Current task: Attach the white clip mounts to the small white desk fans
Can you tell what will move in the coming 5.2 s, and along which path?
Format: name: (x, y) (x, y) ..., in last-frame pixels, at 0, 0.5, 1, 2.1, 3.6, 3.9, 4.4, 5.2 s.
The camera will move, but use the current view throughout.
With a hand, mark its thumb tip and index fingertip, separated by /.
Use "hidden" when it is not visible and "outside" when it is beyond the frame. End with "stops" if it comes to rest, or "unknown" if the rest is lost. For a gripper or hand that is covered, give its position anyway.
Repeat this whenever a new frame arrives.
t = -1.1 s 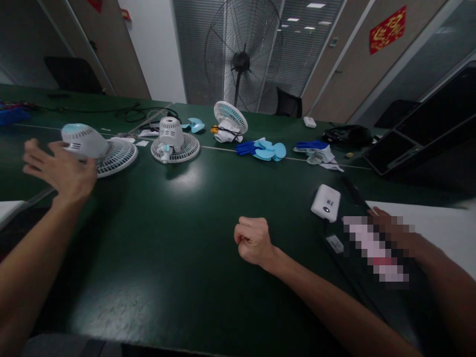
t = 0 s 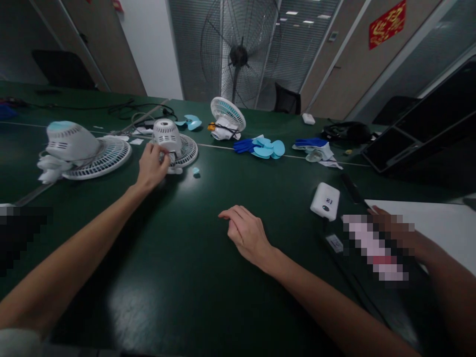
white desk fan without cap: (173, 146) (223, 186) stops
white clip mount: (176, 171) (176, 171) (177, 201) (172, 190) (180, 190) (183, 198) (202, 210) (205, 211)
small light blue screw knob: (196, 172) (222, 192) (248, 213) (240, 212) (226, 203) (213, 203) hidden hidden
left hand: (169, 156)/(168, 153) (217, 214)/(221, 209) (176, 210)/(192, 198) (183, 189)/(183, 184) (186, 189)/(189, 182) (192, 198)/(192, 188) (206, 219)/(203, 200) (205, 221)/(204, 200)
right hand: (232, 220)/(221, 215) (240, 216)/(237, 192) (250, 219)/(238, 201) (238, 216)/(232, 210) (220, 205)/(214, 194) (208, 204)/(204, 197) (228, 201)/(222, 207) (227, 204)/(220, 207)

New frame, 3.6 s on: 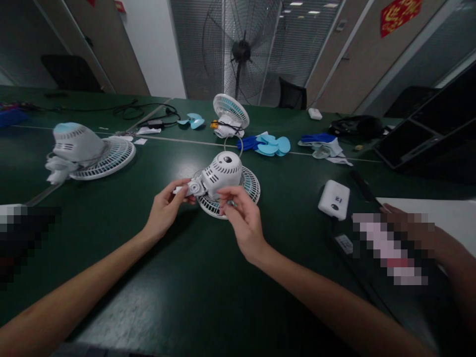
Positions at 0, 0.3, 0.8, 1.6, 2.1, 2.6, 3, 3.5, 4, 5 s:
white clip mount: (183, 190) (187, 198) (206, 211) (209, 211) (209, 212) (211, 213) (213, 215) (210, 214) (214, 216) (215, 216)
small light blue screw knob: (230, 203) (217, 203) hidden hidden hidden (223, 205) (221, 209) (219, 207) (223, 210) (224, 213)
left hand: (189, 189)/(192, 182) (195, 198)/(195, 188) (209, 220)/(206, 200) (209, 221)/(208, 201) (208, 223)/(206, 199) (208, 224)/(209, 201) (208, 223)/(209, 204) (208, 219)/(207, 207) (216, 227)/(209, 210) (218, 229)/(208, 212)
right hand: (224, 205)/(217, 195) (211, 204)/(207, 197) (232, 202)/(226, 207) (231, 204)/(224, 207) (229, 207)/(228, 205) (227, 207)/(224, 206) (224, 208)/(222, 209) (227, 212)/(215, 208) (230, 217)/(222, 211) (228, 218)/(222, 209)

